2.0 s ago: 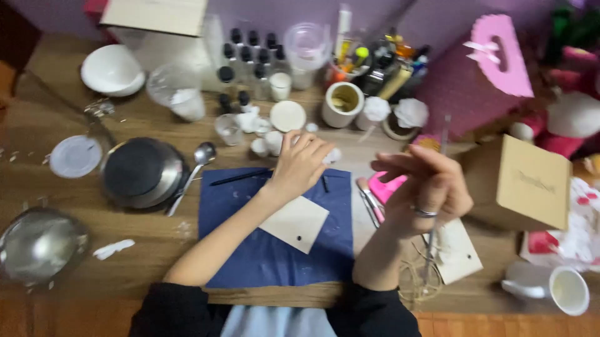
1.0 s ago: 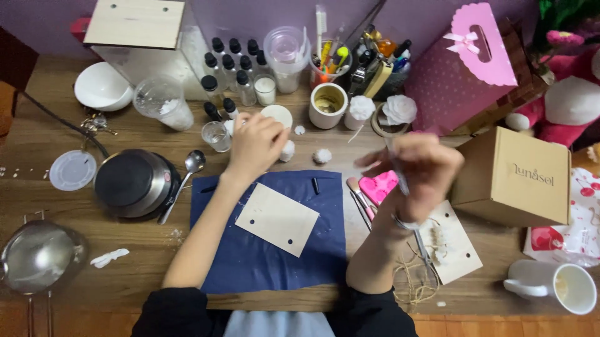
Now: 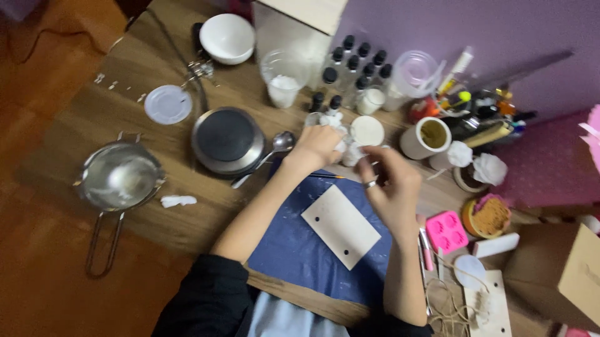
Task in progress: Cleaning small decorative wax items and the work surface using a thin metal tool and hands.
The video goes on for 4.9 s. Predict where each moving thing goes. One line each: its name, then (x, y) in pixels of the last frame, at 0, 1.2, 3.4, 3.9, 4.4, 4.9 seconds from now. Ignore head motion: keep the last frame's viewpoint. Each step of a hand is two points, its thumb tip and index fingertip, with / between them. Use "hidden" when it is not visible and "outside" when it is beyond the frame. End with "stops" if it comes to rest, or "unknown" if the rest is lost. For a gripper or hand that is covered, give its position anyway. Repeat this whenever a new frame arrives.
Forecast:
left hand: (338, 151)/(337, 142) (408, 201)/(419, 200) outside/(437, 334) (425, 224)/(436, 219) (433, 201)/(455, 200) (435, 199)/(463, 199)
right hand: (358, 161)/(362, 149) (327, 189)/(311, 162) (335, 186)/(316, 160) (329, 180)/(313, 161) (327, 185)/(312, 161) (327, 185)/(312, 158)

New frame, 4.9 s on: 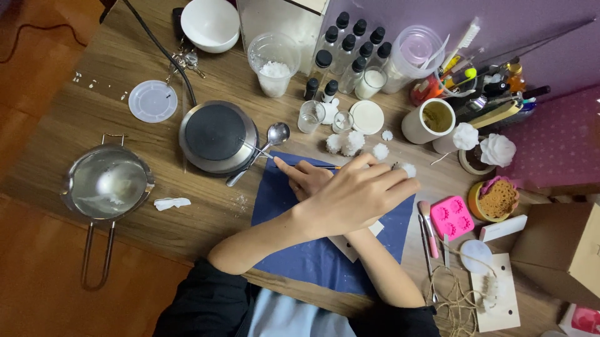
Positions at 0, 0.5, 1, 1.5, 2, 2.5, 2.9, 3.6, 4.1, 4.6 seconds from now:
thin metal sculpting tool: (277, 160) (277, 159) (277, 160) (277, 160) (276, 160) (277, 159) (338, 136) (485, 205) (431, 203) (419, 200)
white wax flower: hidden hidden hidden hidden (415, 213) (416, 206) (404, 183) (378, 160) stops
left hand: (395, 183)/(420, 180) (398, 180)/(420, 182) (397, 181)/(419, 184) (395, 182)/(417, 182) (412, 221)/(431, 204) (420, 220)/(441, 196) (412, 198)/(426, 169) (392, 172)/(392, 148) (383, 165)/(390, 141) (383, 165)/(389, 139)
right hand: (297, 183)/(275, 159) (299, 185)/(276, 159) (299, 184)/(275, 159) (298, 184)/(276, 160) (298, 181)/(277, 161) (296, 179)/(276, 160) (334, 148)/(334, 125) (481, 202)/(477, 189) (439, 207)/(437, 200) (437, 197)/(428, 197)

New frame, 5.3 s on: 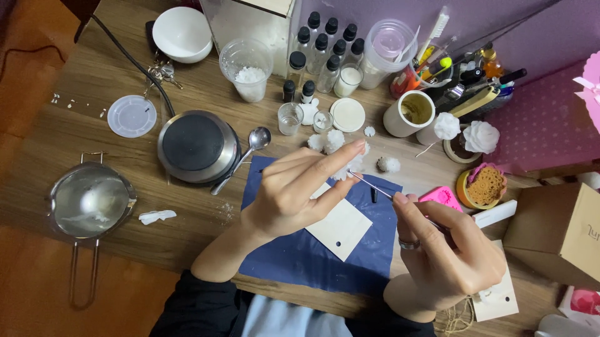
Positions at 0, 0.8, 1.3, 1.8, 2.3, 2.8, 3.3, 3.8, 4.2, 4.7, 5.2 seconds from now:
thin metal sculpting tool: (396, 200) (395, 201) (394, 200) (392, 197) (393, 198) (407, 198) (414, 209) (410, 209) (408, 206) (409, 204) (402, 194)
white wax flower: (349, 166) (350, 168) (352, 168) (355, 166) (358, 164) (361, 161) (364, 169) (369, 170) (374, 166) (380, 163) (372, 155)
left hand: (357, 168)/(357, 146) (357, 170)/(353, 146) (357, 168)/(355, 147) (356, 164)/(357, 144) (357, 161)/(360, 143) (343, 172)/(356, 133) (349, 175)/(372, 148) (357, 187)/(373, 158) (364, 181)/(376, 152) (370, 179)/(382, 152) (363, 166)/(372, 147)
right hand: (414, 192)/(404, 196) (422, 192)/(401, 197) (419, 199)/(401, 197) (403, 206)/(398, 196) (401, 205)/(399, 194) (419, 202)/(415, 193) (422, 209)/(423, 201) (426, 197)/(418, 207) (417, 198)/(413, 200) (417, 208)/(412, 197) (412, 197)/(408, 198)

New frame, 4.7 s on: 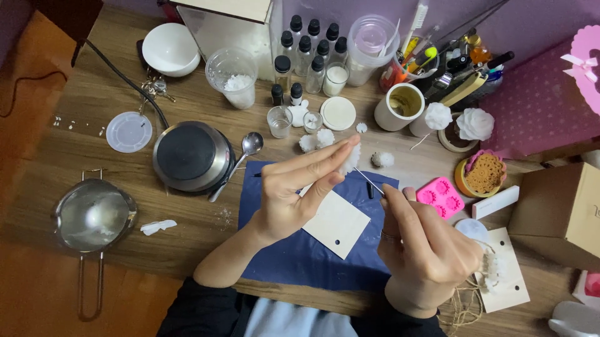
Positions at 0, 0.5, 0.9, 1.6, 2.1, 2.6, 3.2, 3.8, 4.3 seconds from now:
thin metal sculpting tool: (385, 196) (380, 187) (380, 186) (372, 175) (378, 176) (385, 179) (375, 174) (373, 173) (369, 174)
white wax flower: (351, 157) (343, 150) (345, 148) (345, 139) (341, 141) (349, 146) (339, 136) stops
left hand: (343, 173)/(351, 147) (335, 162)/(343, 142) (338, 160)/(346, 141) (336, 154)/(341, 131) (331, 154)/(338, 132) (337, 157)/(348, 140) (331, 147)/(340, 130) (328, 148)/(338, 132) (333, 149)/(339, 133)
right hand: (392, 199)/(388, 189) (389, 189)/(386, 190) (386, 189)/(386, 183) (377, 186)/(375, 161) (400, 189)/(383, 172) (407, 179)/(390, 175) (380, 178)/(381, 167) (384, 172)/(377, 181) (377, 174)/(371, 176)

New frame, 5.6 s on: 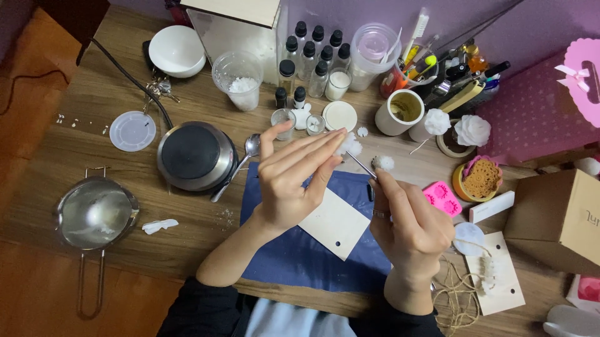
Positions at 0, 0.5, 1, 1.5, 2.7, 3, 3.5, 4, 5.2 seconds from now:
thin metal sculpting tool: (375, 178) (374, 177) (374, 172) (372, 176) (370, 172) (368, 172) (369, 183) (381, 195) (381, 197)
white wax flower: (345, 143) (345, 141) (342, 138) (344, 138) (340, 139) (343, 137) (341, 152) (331, 158) (307, 178)
left hand: (339, 153)/(345, 139) (340, 154)/(345, 138) (338, 147)/(343, 130) (339, 147)/(346, 133) (335, 148)/(340, 132) (337, 147)/(344, 132) (339, 164)/(336, 152) (321, 171)/(327, 140) (341, 183)/(342, 183)
right hand: (381, 181)/(380, 174) (382, 175)/(376, 177) (383, 171)/(378, 171) (381, 180)/(376, 178) (374, 170)/(368, 169) (375, 175)/(369, 170) (377, 183)/(363, 182) (382, 189)/(373, 192) (378, 194)/(381, 191)

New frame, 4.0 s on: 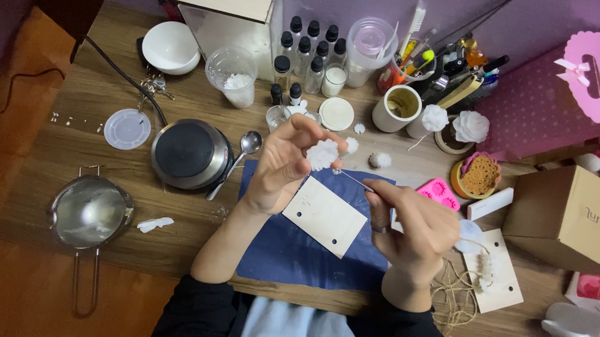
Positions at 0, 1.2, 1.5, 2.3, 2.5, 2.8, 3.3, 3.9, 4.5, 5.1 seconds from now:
thin metal sculpting tool: (373, 192) (373, 195) (374, 197) (369, 198) (367, 199) (366, 198) (376, 201) (370, 199) (367, 201) (359, 200)
white wax flower: (322, 154) (298, 175) (297, 177) (291, 181) (290, 182) stops
left hand: (311, 168)/(318, 136) (332, 180)/(334, 180) (332, 188)/(333, 180) (325, 183)/(332, 181) (322, 183)/(329, 183) (321, 181)/(328, 183) (328, 182)/(333, 179) (333, 179)/(331, 177) (325, 178)/(330, 179) (316, 179)/(321, 179)
right hand: (374, 186)/(366, 189) (370, 191)/(374, 188) (370, 193)/(377, 191) (375, 192)/(372, 192) (373, 194)/(370, 193) (374, 194)/(370, 193) (376, 206)/(374, 190) (370, 204)/(369, 190) (368, 206)/(364, 191) (358, 202)/(358, 188)

